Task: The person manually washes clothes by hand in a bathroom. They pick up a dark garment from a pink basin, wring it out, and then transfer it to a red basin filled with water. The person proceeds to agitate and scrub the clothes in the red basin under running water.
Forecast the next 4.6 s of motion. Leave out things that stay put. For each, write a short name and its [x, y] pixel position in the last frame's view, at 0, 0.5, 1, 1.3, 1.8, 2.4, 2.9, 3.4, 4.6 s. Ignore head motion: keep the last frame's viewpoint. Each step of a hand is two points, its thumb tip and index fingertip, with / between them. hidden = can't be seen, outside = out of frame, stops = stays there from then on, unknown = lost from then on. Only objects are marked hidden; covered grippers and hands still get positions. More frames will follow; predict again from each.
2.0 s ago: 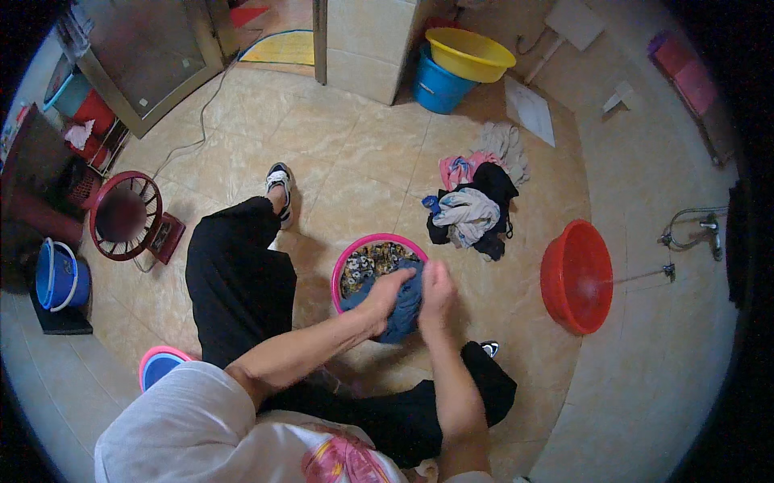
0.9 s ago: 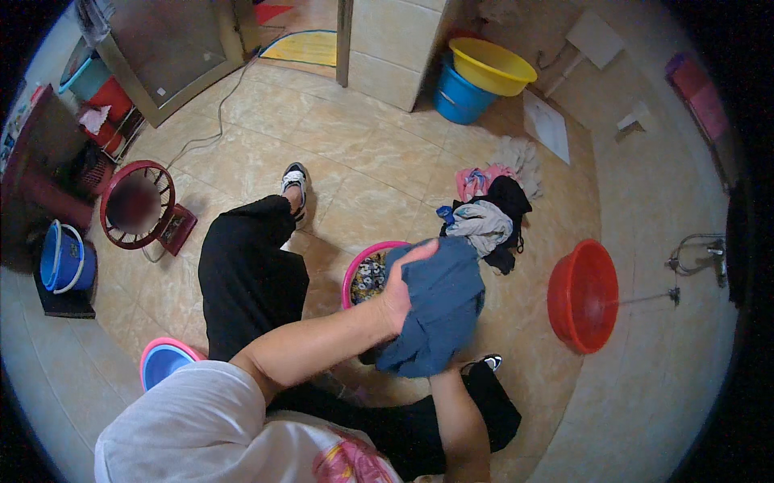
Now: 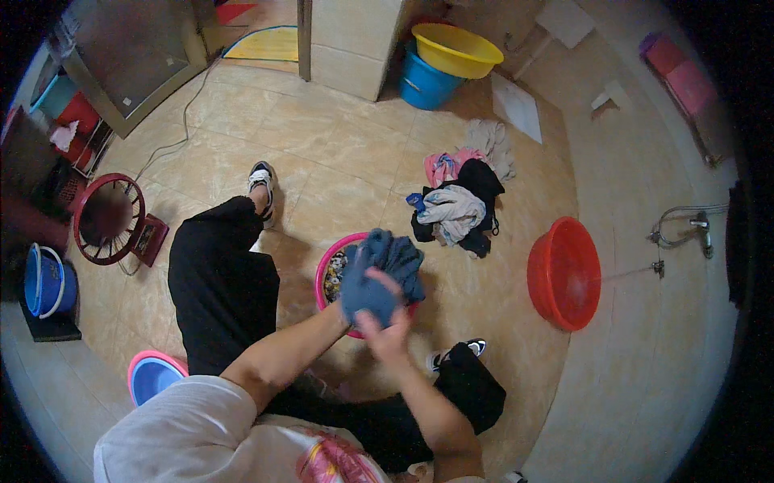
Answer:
dark blue garment: [380, 275] [374, 271] [378, 287] [362, 288] [387, 295] [390, 251] [384, 277] [410, 286] [389, 271]
left hand: [361, 249]/[395, 248] [371, 261]/[397, 260] [391, 275]/[406, 278] [380, 280]/[395, 283] [384, 271]/[401, 274] [370, 265]/[388, 262] [355, 234]/[393, 236] [354, 233]/[388, 253] [381, 270]/[392, 264]
right hand: [364, 313]/[379, 285] [361, 294]/[364, 277] [396, 275]/[398, 273] [369, 294]/[375, 289] [403, 278]/[402, 276] [398, 315]/[395, 313] [437, 271]/[438, 257] [502, 279]/[480, 260] [363, 293]/[380, 282]

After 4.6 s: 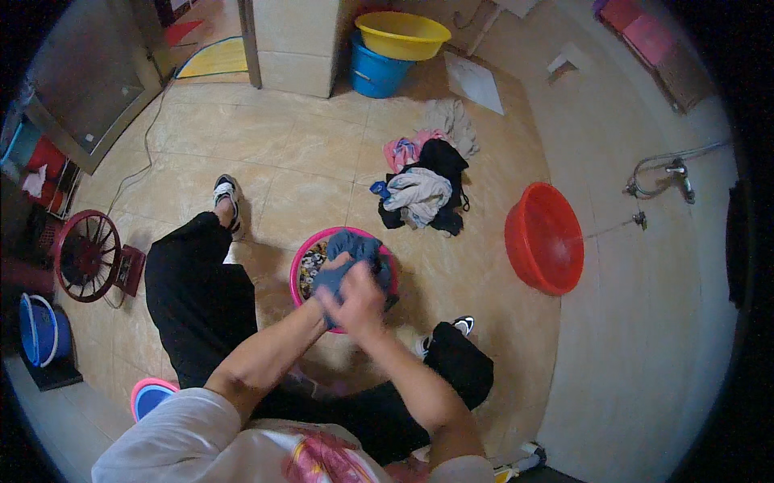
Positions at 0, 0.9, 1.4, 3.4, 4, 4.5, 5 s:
dark blue garment: [359, 263] [358, 296] [360, 277] [358, 296] [348, 301] [352, 299] [363, 286]
right hand: [334, 289]/[350, 275] [359, 270]/[363, 272] [323, 298]/[331, 296] [361, 269]/[367, 264] [361, 273]/[366, 274] [358, 277]/[364, 274] [330, 300]/[334, 293]

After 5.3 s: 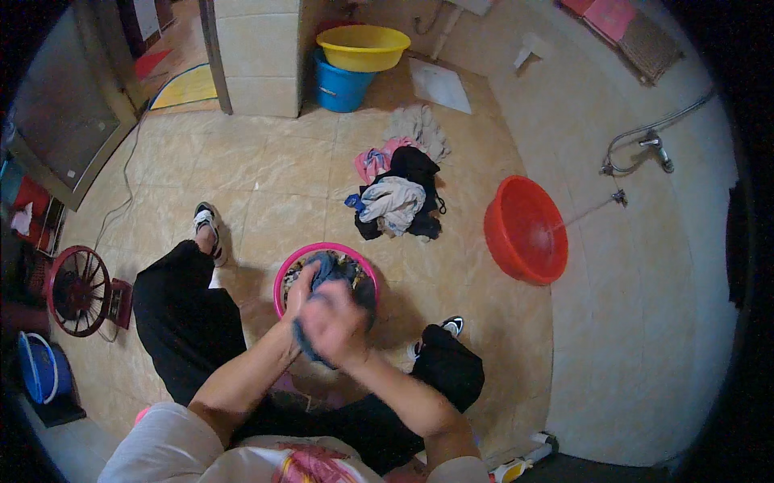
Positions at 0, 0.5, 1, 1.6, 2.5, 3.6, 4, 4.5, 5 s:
dark blue garment: [334, 290] [343, 291] [332, 294] [336, 311] [416, 274] [414, 257] [428, 258] [408, 255] [421, 260]
purple plastic stool: [305, 394] [305, 394] [305, 394] [335, 371] [436, 362] [471, 340] [483, 337] stops
left hand: [321, 273]/[334, 275] [316, 252]/[321, 254] [298, 293]/[278, 288] [310, 323]/[301, 320] [403, 310]/[396, 304] [425, 280]/[427, 278] [431, 286]/[433, 287] [424, 287]/[431, 288] [432, 289]/[435, 292]
right hand: [315, 305]/[319, 300] [402, 245]/[402, 238] [339, 384]/[341, 379] [351, 401]/[353, 401] [415, 369]/[416, 367] [465, 343]/[463, 339] [581, 287]/[585, 279] [581, 332]/[584, 336] [573, 260]/[566, 265]

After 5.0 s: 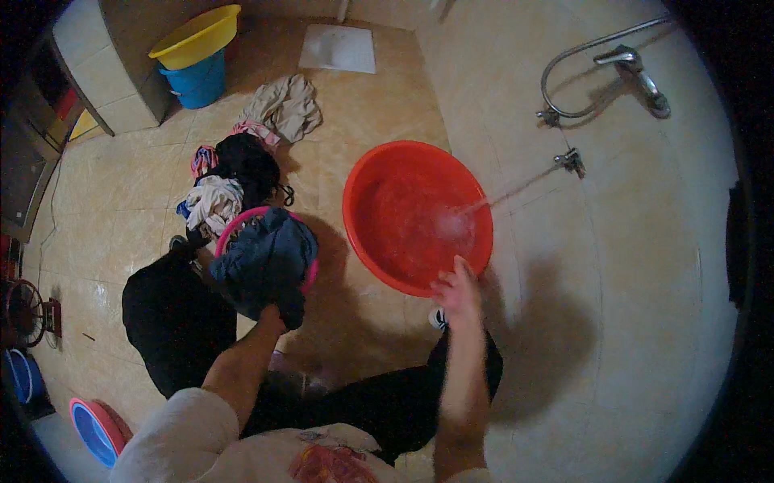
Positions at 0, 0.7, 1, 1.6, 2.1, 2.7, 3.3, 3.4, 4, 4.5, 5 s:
dark blue garment: [266, 262] [265, 264] [266, 266] [275, 253] [262, 254] [282, 281] [340, 225] [369, 206] [460, 191] [402, 216] [405, 224]
left hand: [280, 297]/[289, 299] [285, 300]/[291, 302] [283, 297]/[287, 299] [294, 295]/[293, 266] [248, 245]/[276, 235] [284, 247]/[300, 232] [301, 196]/[322, 198] [331, 183]/[343, 185] [423, 219]/[431, 196] [277, 252]/[253, 240] [222, 281]/[220, 276]
right hand: [459, 272]/[451, 278] [432, 285]/[425, 289] [429, 288]/[421, 292] [328, 241]/[304, 241] [258, 300]/[266, 268] [295, 247]/[320, 234] [394, 197]/[400, 196] [439, 197]/[437, 201] [499, 244]/[513, 236] [397, 248]/[407, 222] [403, 224]/[413, 221]

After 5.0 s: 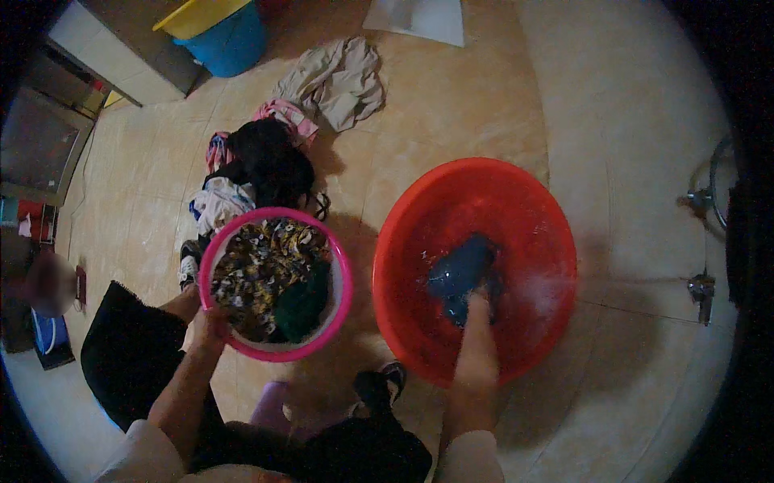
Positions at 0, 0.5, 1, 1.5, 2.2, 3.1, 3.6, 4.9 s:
dark blue garment: [464, 275] [470, 284] [497, 269] [532, 249] stops
clear basin with pink rim: [276, 284] [449, 158] [604, 208] [557, 278] [581, 297] [563, 300] [592, 242] [145, 141]
floral patterned garment: [260, 272] [453, 193] [470, 301] stops
dark green garment: [302, 304] [398, 239] [453, 237] [493, 235] stops
left hand: [219, 315]/[218, 306] [323, 222]/[314, 217] [538, 203]/[548, 207] [523, 262]/[524, 254] [542, 287]/[549, 268] [498, 291]/[499, 279] [548, 244]/[564, 228] [111, 191]/[111, 191]
right hand: [463, 264]/[478, 259] [475, 282]/[482, 275] [544, 302]/[541, 289] [573, 355]/[571, 336] [562, 368]/[571, 353] [568, 373]/[581, 355] [522, 328]/[521, 312] [500, 356]/[520, 344]

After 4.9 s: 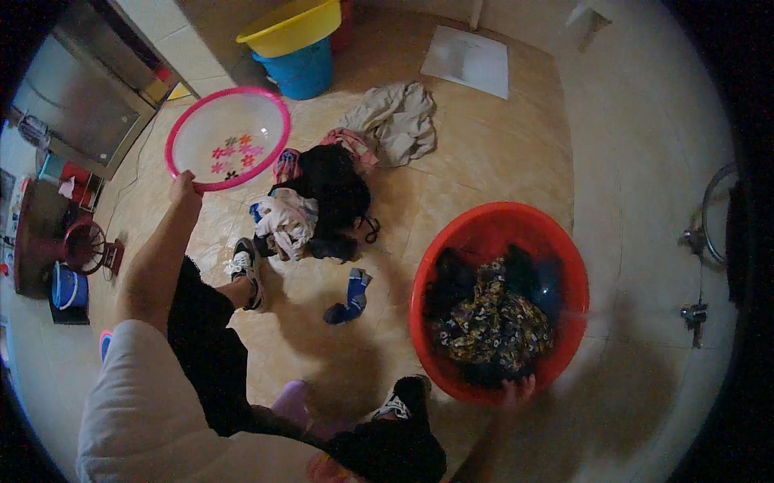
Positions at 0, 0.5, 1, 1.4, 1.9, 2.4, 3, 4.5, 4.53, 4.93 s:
clear basin with pink rim: [229, 139] [191, 222] [215, 202] stops
floral patterned garment: [493, 327] [493, 327] [493, 327] [493, 327] [493, 327] [503, 343] [472, 327] [490, 330] stops
dark green garment: [520, 270] [520, 270] [520, 270] [520, 270] [520, 270] [520, 270] [520, 270] [510, 304] [511, 310] [529, 336]
small black garment: [450, 283] [450, 283] [450, 283] [450, 283] [450, 283] [450, 283] [450, 283] [472, 282] [475, 281] [512, 275]
left hand: [190, 173]/[189, 173] [195, 255]/[191, 257] [210, 228]/[219, 229] [318, 186]/[309, 169] [462, 343]/[479, 321] [474, 354]/[490, 317] [458, 329]/[472, 303] [464, 286]/[467, 276] [467, 285]/[470, 273] [517, 266]/[515, 261]
right hand: [513, 384]/[532, 375] [497, 376]/[515, 364] [500, 370]/[520, 363] [541, 343]/[568, 337] [496, 345]/[504, 337] [537, 366]/[549, 356] [489, 338]/[504, 320] [496, 326]/[504, 324] [498, 328]/[506, 328] [504, 359]/[516, 357]

